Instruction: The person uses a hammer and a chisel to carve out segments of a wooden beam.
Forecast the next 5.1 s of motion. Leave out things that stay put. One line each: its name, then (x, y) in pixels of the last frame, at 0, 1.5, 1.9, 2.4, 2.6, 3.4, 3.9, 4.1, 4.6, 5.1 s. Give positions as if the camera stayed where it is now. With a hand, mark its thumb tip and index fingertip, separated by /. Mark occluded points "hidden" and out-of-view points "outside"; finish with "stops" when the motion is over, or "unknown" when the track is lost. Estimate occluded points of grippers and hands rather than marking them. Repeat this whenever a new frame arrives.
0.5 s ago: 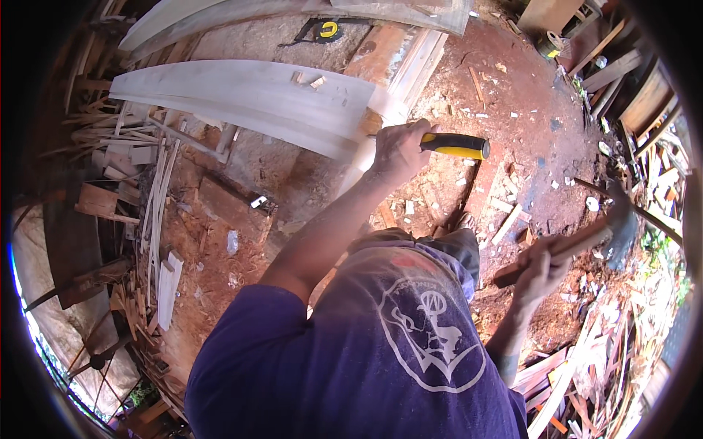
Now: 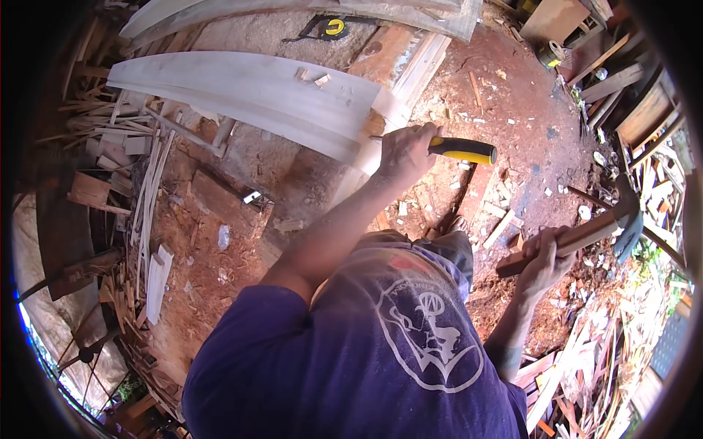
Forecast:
chisel with yellow and black handle: (437, 145) (425, 145) (425, 144) (411, 190) (397, 199) (435, 167) (436, 168) (436, 169) (432, 170) (426, 160)
claw hammer with wooden handle: (585, 234) (483, 205) (483, 204) (526, 238) (527, 245) (532, 232) (532, 226) (532, 226) (478, 220) (529, 220)
left hand: (436, 147)/(435, 135) (427, 146)/(425, 138) (429, 146)/(421, 139) (425, 204)/(426, 200) (415, 215)/(414, 213) (434, 169)/(442, 159) (437, 170)/(442, 159) (435, 174)/(442, 160) (434, 168)/(441, 162) (430, 160)/(431, 155)
right hand: (545, 229)/(549, 231) (476, 234)/(477, 233) (476, 228)/(478, 231) (504, 254)/(507, 258) (505, 258)/(507, 262) (509, 247)/(513, 250) (509, 243)/(513, 246) (509, 242)/(513, 247) (472, 244)/(473, 246) (497, 239)/(498, 245)

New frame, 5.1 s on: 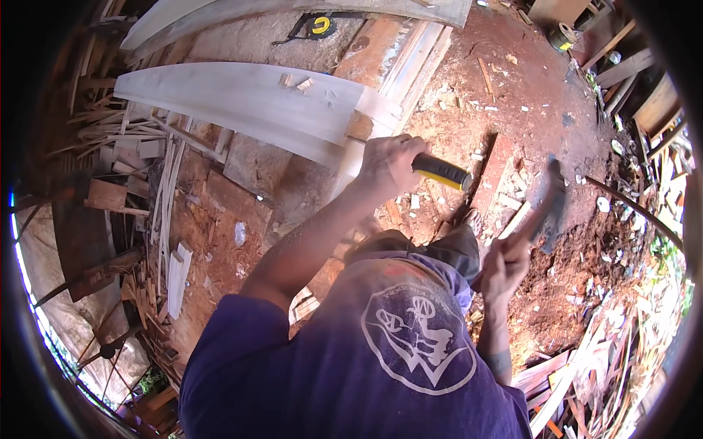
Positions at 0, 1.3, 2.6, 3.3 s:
chisel with yellow and black handle: (416, 161) (399, 122) (335, 92) (340, 89)
claw hammer with wooden handle: (531, 225) (532, 242) outside (413, 61)
left hand: (421, 161)/(421, 157) (427, 133)/(411, 139) (364, 104)/(344, 111) (366, 102)/(343, 105)
right hand: (495, 245)/(495, 252) (504, 251)/(508, 255) (500, 48)/(498, 33) (483, 74)/(475, 59)

